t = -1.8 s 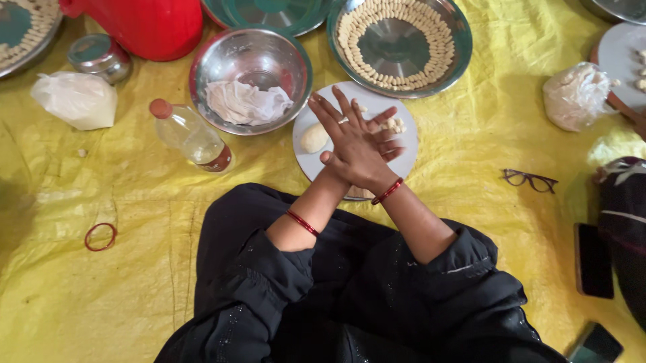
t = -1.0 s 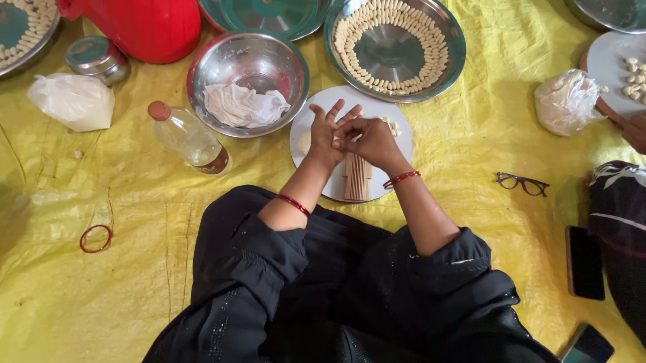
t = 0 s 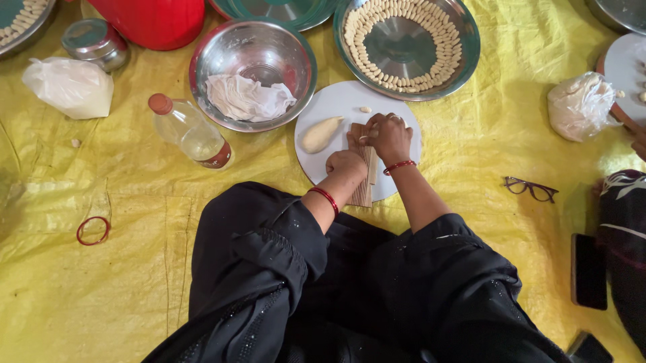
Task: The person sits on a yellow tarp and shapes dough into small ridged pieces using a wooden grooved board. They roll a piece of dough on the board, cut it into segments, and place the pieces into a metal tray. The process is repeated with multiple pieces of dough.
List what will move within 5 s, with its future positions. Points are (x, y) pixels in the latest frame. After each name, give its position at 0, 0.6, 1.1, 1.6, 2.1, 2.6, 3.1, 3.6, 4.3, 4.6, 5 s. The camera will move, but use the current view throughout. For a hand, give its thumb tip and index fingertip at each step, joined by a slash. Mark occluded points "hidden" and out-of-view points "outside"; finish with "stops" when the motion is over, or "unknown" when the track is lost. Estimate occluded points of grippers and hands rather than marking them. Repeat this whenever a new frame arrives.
small dough piece: (363, 139) (373, 122) stops
small dough piece: hidden hidden hidden (409, 134) (374, 128) hidden hidden hidden hidden hidden (355, 146)
left hand: (355, 172)/(347, 130) (351, 182)/(346, 134) (354, 179)/(347, 134) (356, 174)/(346, 136) (358, 107)/(364, 105) (341, 83)/(370, 53) (428, 153)/(441, 115) (439, 145)/(452, 105) (359, 102)/(427, 107) (345, 95)/(402, 103) (325, 87)/(393, 83)
right hand: (362, 144)/(370, 129) (368, 121)/(380, 108) (381, 115)/(391, 105) (403, 145)/(412, 132) (378, 139)/(383, 124) (362, 150)/(363, 87) (370, 153)/(394, 75) (340, 156)/(359, 92) (322, 168)/(339, 90) (340, 171)/(346, 103) (365, 140)/(366, 125)

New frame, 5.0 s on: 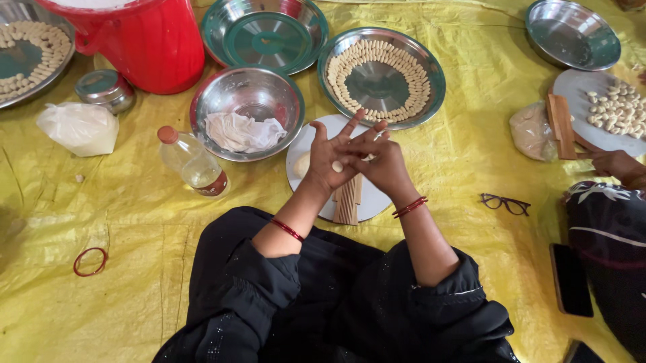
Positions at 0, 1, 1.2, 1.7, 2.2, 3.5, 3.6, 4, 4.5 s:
small dough piece: (337, 166) (351, 168) (351, 166) (351, 159) (351, 152) (349, 134) (350, 135) (355, 136) (355, 136)
left hand: (308, 118)/(365, 111) (342, 173)/(330, 151) (351, 175)/(326, 154) (343, 183)/(326, 152) (342, 187)/(328, 151) (344, 182)/(327, 151) (344, 183)/(326, 151) (342, 183)/(325, 150) (338, 166)/(332, 145)
right hand: (345, 159)/(344, 146) (351, 168)/(352, 163) (351, 171)/(354, 164) (345, 165)/(351, 154) (353, 146)/(362, 136) (362, 147)/(346, 139) (363, 147)/(346, 137) (391, 137)/(378, 131) (379, 153)/(385, 149)

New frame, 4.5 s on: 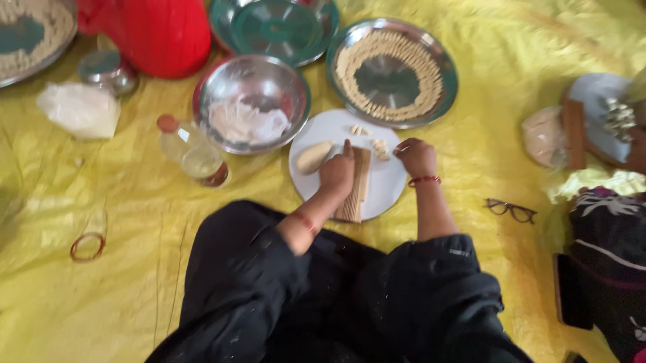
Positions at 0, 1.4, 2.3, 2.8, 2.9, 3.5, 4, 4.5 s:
small dough piece: (400, 149) hidden (379, 162) (360, 162) (360, 159) (364, 140) (364, 140) hidden
left hand: (349, 161)/(345, 139) (357, 119)/(381, 143) (357, 178)/(342, 160) (351, 189)/(348, 151) (350, 190)/(347, 152) (348, 194)/(345, 159) (349, 189)/(345, 153) (320, 155)/(322, 155)
right hand: (392, 152)/(399, 148) (345, 169)/(329, 123) (365, 161)/(372, 155) (357, 168)/(361, 161) (358, 169)/(362, 157) (363, 143)/(369, 135) (398, 126)/(405, 120) (296, 292)/(304, 261)

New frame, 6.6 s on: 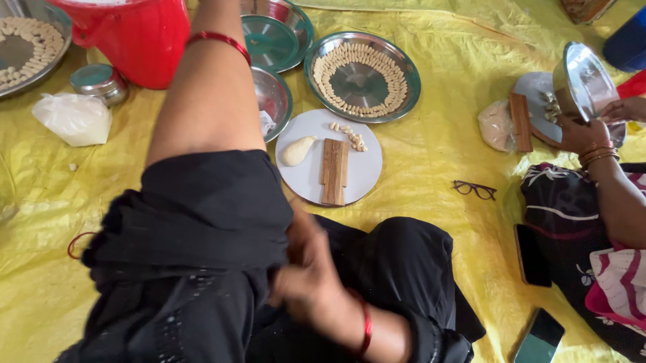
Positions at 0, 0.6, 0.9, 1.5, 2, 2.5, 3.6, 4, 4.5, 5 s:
small dough piece: hidden hidden hidden hidden hidden (361, 152) hidden hidden hidden (313, 151)
left hand: outside/(229, 2) (298, 103)/(297, 104) (318, 167)/(316, 169) (262, 135)/(264, 137) (280, 129)/(286, 126) (318, 124)/(323, 124) (299, 112)/(320, 104) (298, 110)/(325, 104) (308, 116)/(335, 115) (296, 113)/(329, 114)
right hand: (259, 276)/(262, 186) (225, 329)/(254, 319) (164, 298)/(214, 263) (197, 302)/(222, 292) (349, 147)/(348, 148) (356, 155)/(363, 145) (283, 131)/(285, 102) (284, 135)/(291, 100) (288, 120)/(297, 98) (312, 98)/(307, 95)

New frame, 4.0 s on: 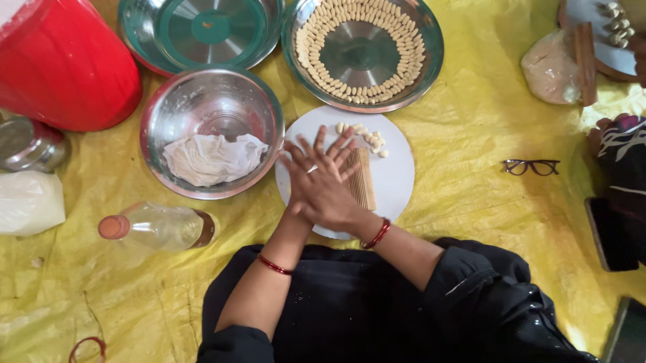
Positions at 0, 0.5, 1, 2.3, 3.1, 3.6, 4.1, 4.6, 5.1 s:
small dough piece: hidden hidden (326, 186) (360, 155) (354, 161) (349, 144) stops
left hand: (294, 151)/(328, 125) (308, 147)/(346, 137) (289, 145)/(337, 135) (347, 196)/(345, 134) (344, 202)/(338, 137) (355, 199)/(355, 149) (477, 334)/(473, 315) outside outside
right hand: (288, 205)/(283, 151) (293, 200)/(292, 147) (319, 156)/(305, 141) (350, 175)/(354, 149) (351, 169)/(361, 141) (390, 124)/(402, 113) outside (437, 146)/(445, 148) (434, 130)/(444, 139)

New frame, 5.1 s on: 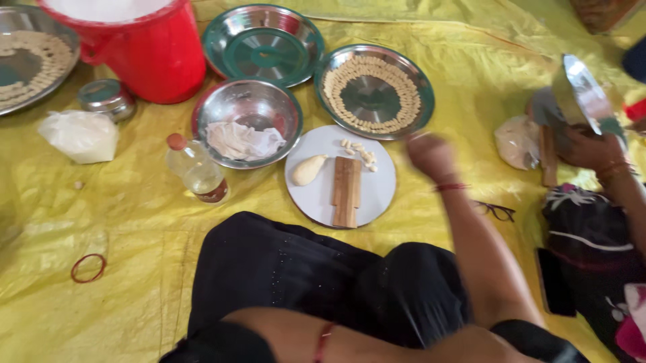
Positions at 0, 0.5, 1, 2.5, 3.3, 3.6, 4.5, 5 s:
small dough piece: hidden hidden hidden hidden (338, 154) hidden hidden (334, 167)
left hand: outside (479, 306)/(493, 278) outside/(541, 306) (427, 350)/(423, 342) (337, 140)/(354, 141) (340, 135)/(360, 136) (332, 143)/(356, 145) (320, 133)/(357, 134)
right hand: (410, 138)/(417, 147) (624, 19)/(612, 22) (404, 143)/(412, 149) (385, 169)/(394, 158) (337, 155)/(345, 141) (312, 163)/(317, 130) (310, 160)/(318, 129) (349, 137)/(344, 129)

